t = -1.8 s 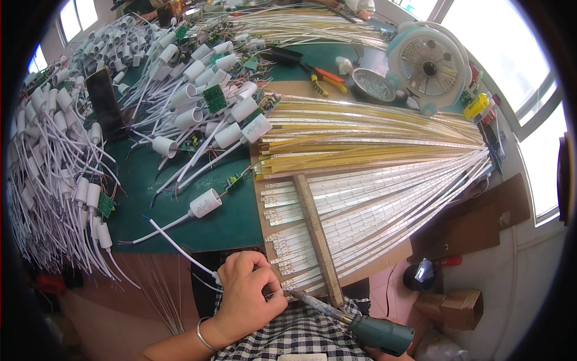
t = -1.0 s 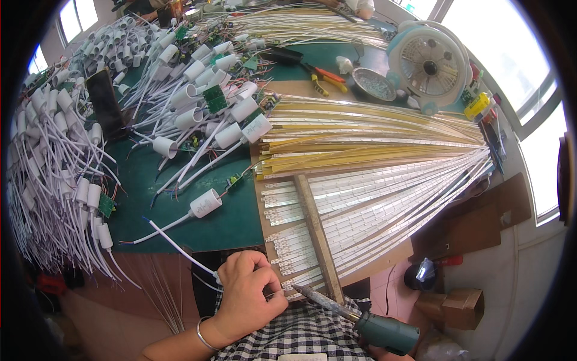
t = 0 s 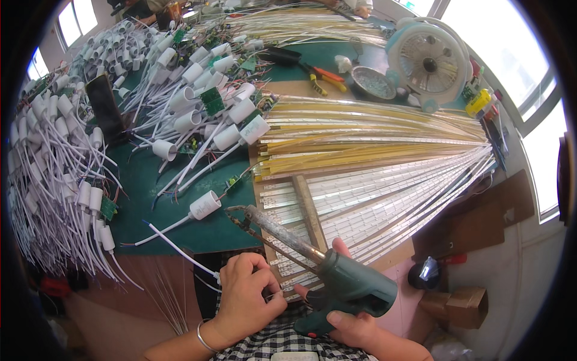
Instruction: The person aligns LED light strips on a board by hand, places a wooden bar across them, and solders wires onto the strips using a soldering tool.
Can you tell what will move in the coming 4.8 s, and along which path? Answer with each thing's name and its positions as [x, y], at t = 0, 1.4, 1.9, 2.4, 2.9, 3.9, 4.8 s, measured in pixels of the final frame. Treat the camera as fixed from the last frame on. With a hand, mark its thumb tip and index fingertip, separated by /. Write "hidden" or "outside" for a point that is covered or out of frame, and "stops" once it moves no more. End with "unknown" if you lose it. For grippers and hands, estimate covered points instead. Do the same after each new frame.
green soldering gun: [343, 275] hidden [343, 275] [393, 318] [374, 333] [365, 332] [372, 330]
white end cap with cable and driver board: [218, 277] [218, 279] [220, 285] [218, 295] [223, 296] stops

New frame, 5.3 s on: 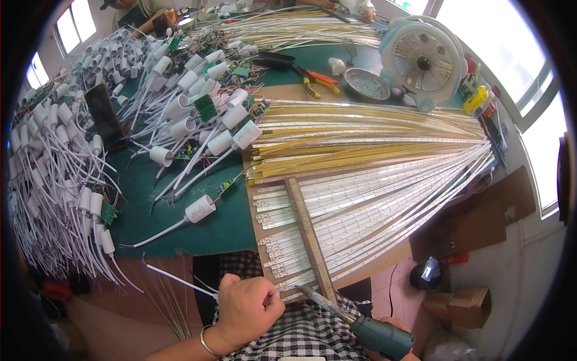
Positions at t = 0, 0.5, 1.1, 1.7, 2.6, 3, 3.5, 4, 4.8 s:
green soldering gun: [369, 331] [366, 334] [362, 333] [394, 313] [425, 264] [384, 311] [380, 310] [404, 291] [409, 280]
white end cap with cable and driver board: [216, 297] [215, 296] [216, 293] [215, 293] [213, 293] [212, 296] [213, 295] [214, 295] [219, 285]
right hand: [356, 345]/[364, 324] [355, 345]/[360, 326] [355, 345]/[359, 327] [374, 328]/[374, 313] [423, 287]/[404, 270] [373, 328]/[376, 302] [373, 328]/[374, 301] [402, 305]/[395, 289] [406, 302]/[394, 278]

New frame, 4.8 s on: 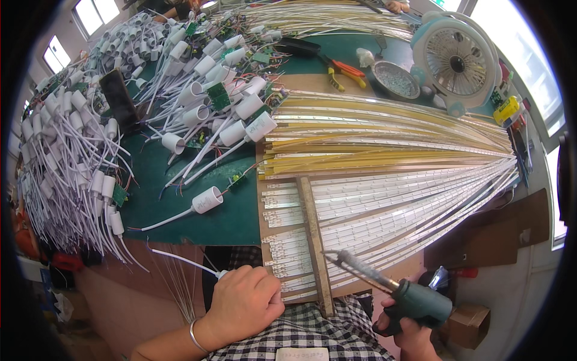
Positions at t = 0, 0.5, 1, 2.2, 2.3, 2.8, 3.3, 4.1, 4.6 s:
green soldering gun: [411, 298] [408, 174] [260, 166] [220, 223] [221, 227] [232, 239] [233, 237] [242, 245] [199, 216]
yellow-handled pliers: [333, 73] [333, 73] [333, 73] [431, 210] [408, 204] [390, 195] [387, 197] [380, 203] [390, 130]
white end cap with cable and driver board: [221, 274] [196, 286] stops
left hand: [274, 296]/[271, 294] [336, 279]/[333, 218] [287, 225]/[275, 215] [236, 303]/[257, 280] [238, 308]/[258, 283] [243, 311]/[258, 285] [247, 308]/[260, 285] [254, 315]/[249, 295] [220, 296]/[237, 284]
right hand: [403, 320]/[397, 292] [392, 212]/[378, 186] [391, 142]/[366, 148] [437, 243]/[430, 239] [407, 240]/[414, 231] [394, 222]/[408, 223] [390, 221]/[405, 225] [381, 232]/[395, 229] [395, 158]/[404, 153]

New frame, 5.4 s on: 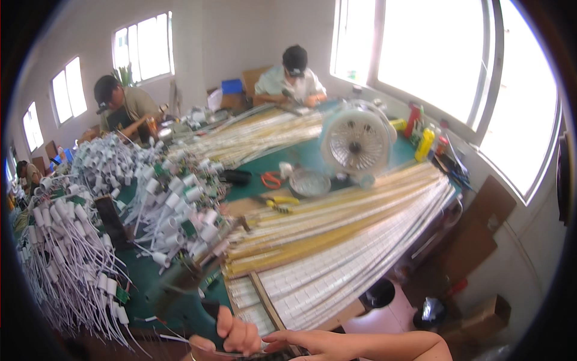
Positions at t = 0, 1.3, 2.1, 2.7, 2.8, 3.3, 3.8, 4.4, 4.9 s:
green soldering gun: [183, 278] [401, 258] [396, 288] [345, 321] [344, 318] [347, 346] outside outside outside
white end cap with cable and driver board: [193, 296] [193, 296] [182, 300] [192, 330] [195, 334] [201, 341] [201, 347] stops
left hand: [208, 347]/[219, 329] [378, 317]/[364, 291] [224, 283]/[219, 272] [247, 338]/[247, 332] [250, 341]/[250, 336] [253, 349]/[254, 347] [252, 353]/[249, 352] stops

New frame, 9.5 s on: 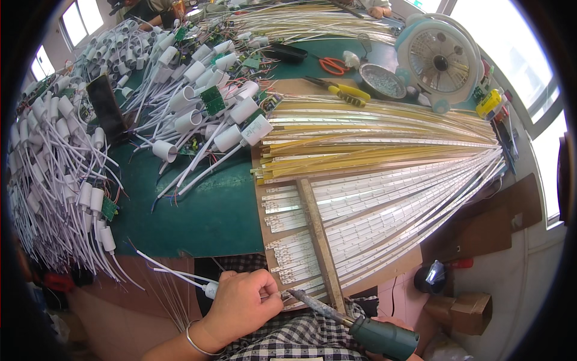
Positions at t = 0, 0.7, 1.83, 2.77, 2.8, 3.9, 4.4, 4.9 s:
green soldering gun: [371, 333] [370, 333] [380, 327] [365, 277] [356, 274] [336, 272] stops
white end cap with cable and driver board: [211, 291] [211, 290] [211, 290] [208, 291] [208, 291] [207, 280] stops
right hand: [358, 346]/[365, 318] [357, 345]/[363, 318] [361, 344]/[366, 318] [362, 317]/[359, 259] [350, 318]/[350, 255] [322, 310]/[336, 242] stops

